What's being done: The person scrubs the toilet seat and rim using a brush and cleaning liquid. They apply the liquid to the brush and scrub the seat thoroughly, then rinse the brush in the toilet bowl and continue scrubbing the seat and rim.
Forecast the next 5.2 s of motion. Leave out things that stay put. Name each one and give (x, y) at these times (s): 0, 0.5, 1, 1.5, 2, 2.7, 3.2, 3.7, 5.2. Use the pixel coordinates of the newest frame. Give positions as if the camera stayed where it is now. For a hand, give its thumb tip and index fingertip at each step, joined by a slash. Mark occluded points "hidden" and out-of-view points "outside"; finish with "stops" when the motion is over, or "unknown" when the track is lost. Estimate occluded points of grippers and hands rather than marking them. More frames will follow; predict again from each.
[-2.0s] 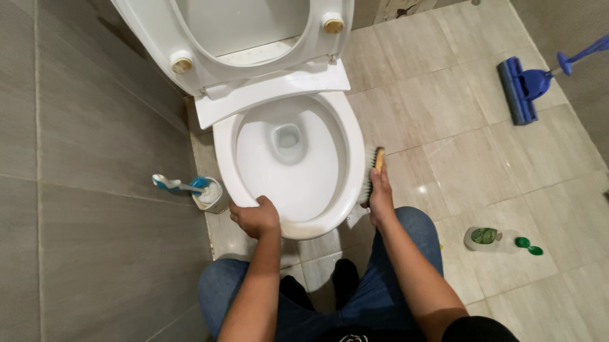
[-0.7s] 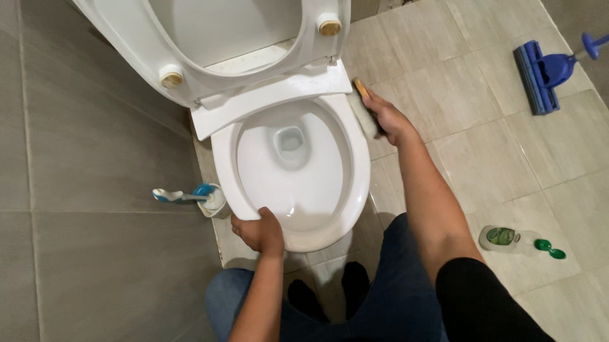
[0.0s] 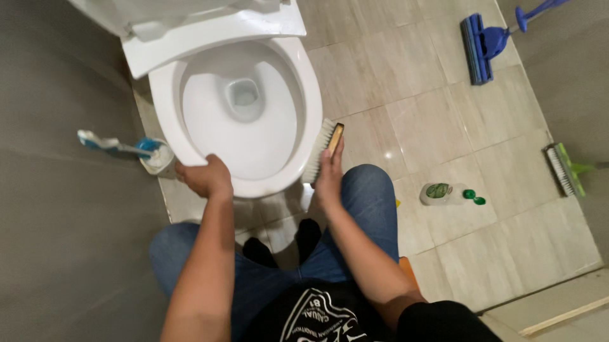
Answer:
wooden scrub brush with white bristles: (324, 153) (316, 180) (309, 188) (295, 184) (287, 181) (287, 167) (303, 132) (293, 150) (303, 139)
left hand: (209, 158)/(179, 163) (213, 157)/(184, 161) (214, 156)/(185, 160) (214, 157)/(185, 161) (215, 158)/(185, 162) (199, 150)/(187, 164) stops
right hand: (326, 151)/(340, 137) (316, 177)/(332, 166) (316, 182)/(333, 175) (285, 195)/(308, 173) (292, 197)/(281, 172) (292, 166)/(281, 156) (298, 147)/(293, 143) (279, 165)/(277, 154) (304, 150)/(289, 141)

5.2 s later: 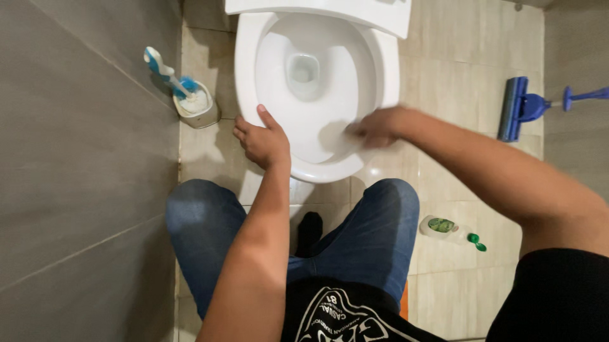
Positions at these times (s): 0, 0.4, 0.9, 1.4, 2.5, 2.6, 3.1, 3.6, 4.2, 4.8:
wooden scrub brush with white bristles: (364, 132) (312, 155) (378, 61) (374, 109) (374, 38) (379, 58) (316, 158) (366, 129) (323, 151) (353, 139)
left hand: (260, 107)/(238, 117) (258, 109)/(237, 119) (259, 107)/(237, 116) (259, 105)/(238, 115) (250, 109)/(236, 116) (250, 109)/(237, 116) (248, 109)/(235, 115) (263, 106)/(231, 101) (357, 311)/(347, 282) (352, 320)/(343, 292)
right hand: (364, 144)/(347, 129) (302, 153)/(299, 140) (376, 70)/(363, 62) (369, 125)/(354, 106) (385, 58)/(363, 37) (383, 75)/(366, 53) (308, 162)/(305, 148) (362, 137)/(353, 119) (325, 171)/(315, 144) (348, 153)/(352, 132)

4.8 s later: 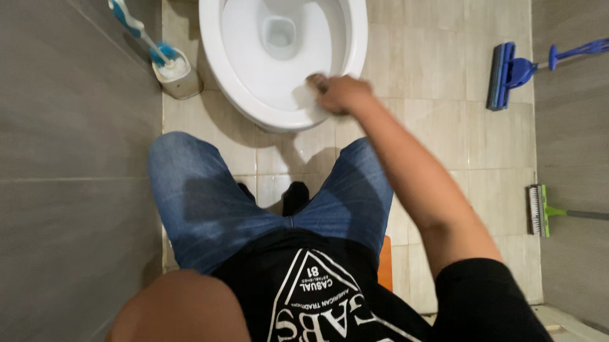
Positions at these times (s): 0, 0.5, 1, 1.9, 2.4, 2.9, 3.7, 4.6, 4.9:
wooden scrub brush with white bristles: (324, 87) (301, 92) (302, 83) (350, 54) outside (295, 108) (352, 39) (334, 98) (293, 118)
left hand: (320, 257)/(312, 233) (299, 200)/(287, 179) (304, 173)/(292, 152) (222, 51)/(198, 48) (225, 47)/(199, 46) (218, 49)/(197, 47) (219, 52)/(201, 48) (219, 61)/(201, 58) (274, 93)/(262, 87)
right hand: (318, 100)/(323, 82) (299, 106)/(290, 84) (304, 101)/(295, 74) (344, 80)/(331, 54) outside (305, 124)/(294, 101) (353, 55)/(340, 38) (325, 115)/(317, 97) (288, 136)/(293, 109)

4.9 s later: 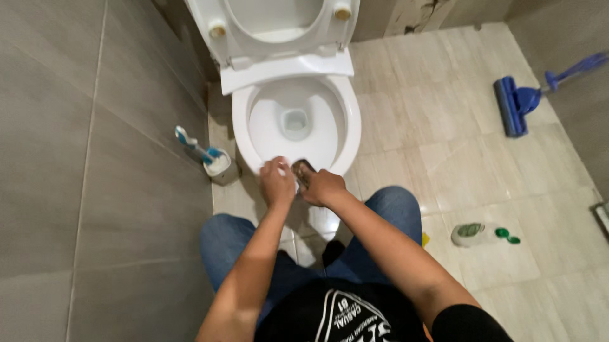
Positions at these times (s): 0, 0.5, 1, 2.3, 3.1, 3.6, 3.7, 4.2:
wooden scrub brush with white bristles: (305, 176) (300, 161) (299, 179) (239, 163) (244, 157) (229, 129) (238, 149) (217, 89)
left hand: (287, 160)/(278, 158) (314, 176)/(290, 149) (300, 187)/(291, 166) (254, 174)/(239, 151) (253, 172)/(242, 146) (239, 143)/(223, 119) (246, 159)/(232, 133) (228, 100)/(213, 77)
right hand: (304, 191)/(304, 169) (325, 201)/(340, 167) (332, 121)/(360, 118) (347, 123)/(359, 124) (346, 119)/(357, 120) stops

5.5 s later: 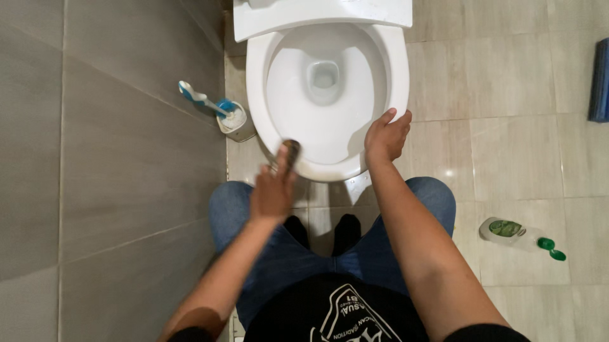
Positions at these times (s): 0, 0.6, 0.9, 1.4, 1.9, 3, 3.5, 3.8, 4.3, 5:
wooden scrub brush with white bristles: (285, 161) (301, 176) (323, 181) (323, 175) (322, 175) (250, 63) (260, 87) (320, 163) (342, 174) (270, 140)
left hand: (292, 174)/(280, 146) (318, 194)/(303, 164) (331, 197)/(322, 165) (332, 190)/(322, 159) (327, 189)/(320, 158) (256, 79)/(250, 46) (267, 107)/(264, 74) (327, 179)/(324, 150) (341, 190)/(337, 160) (282, 155)/(274, 126)
right hand: (393, 111)/(407, 114) (392, 115)/(405, 116) (385, 115)/(404, 116) (372, 127)/(407, 109) (371, 131)/(398, 104) (370, 124)/(396, 96) stops

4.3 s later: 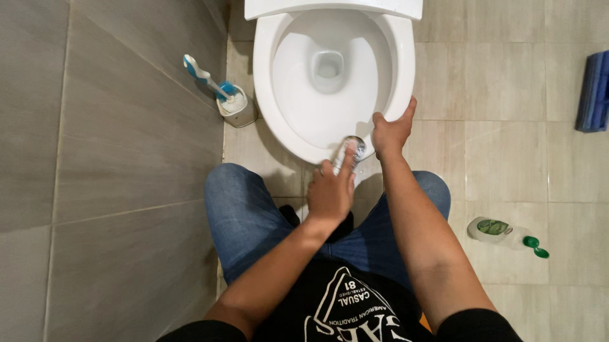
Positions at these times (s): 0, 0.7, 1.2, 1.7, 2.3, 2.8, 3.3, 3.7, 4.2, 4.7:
wooden scrub brush with white bristles: (347, 158) (278, 116) (272, 20) (258, 53) (308, 144) (301, 136) (264, 18) (257, 22) (312, 145) (287, 123)
left hand: (345, 173)/(344, 142) (288, 134)/(283, 102) (274, 45)/(278, 10) (266, 70)/(256, 36) (318, 163)/(315, 131) (306, 152)/(308, 121) (269, 39)/(268, 1) (263, 39)/(255, 5) (323, 162)/(320, 129) (296, 138)/(295, 107)

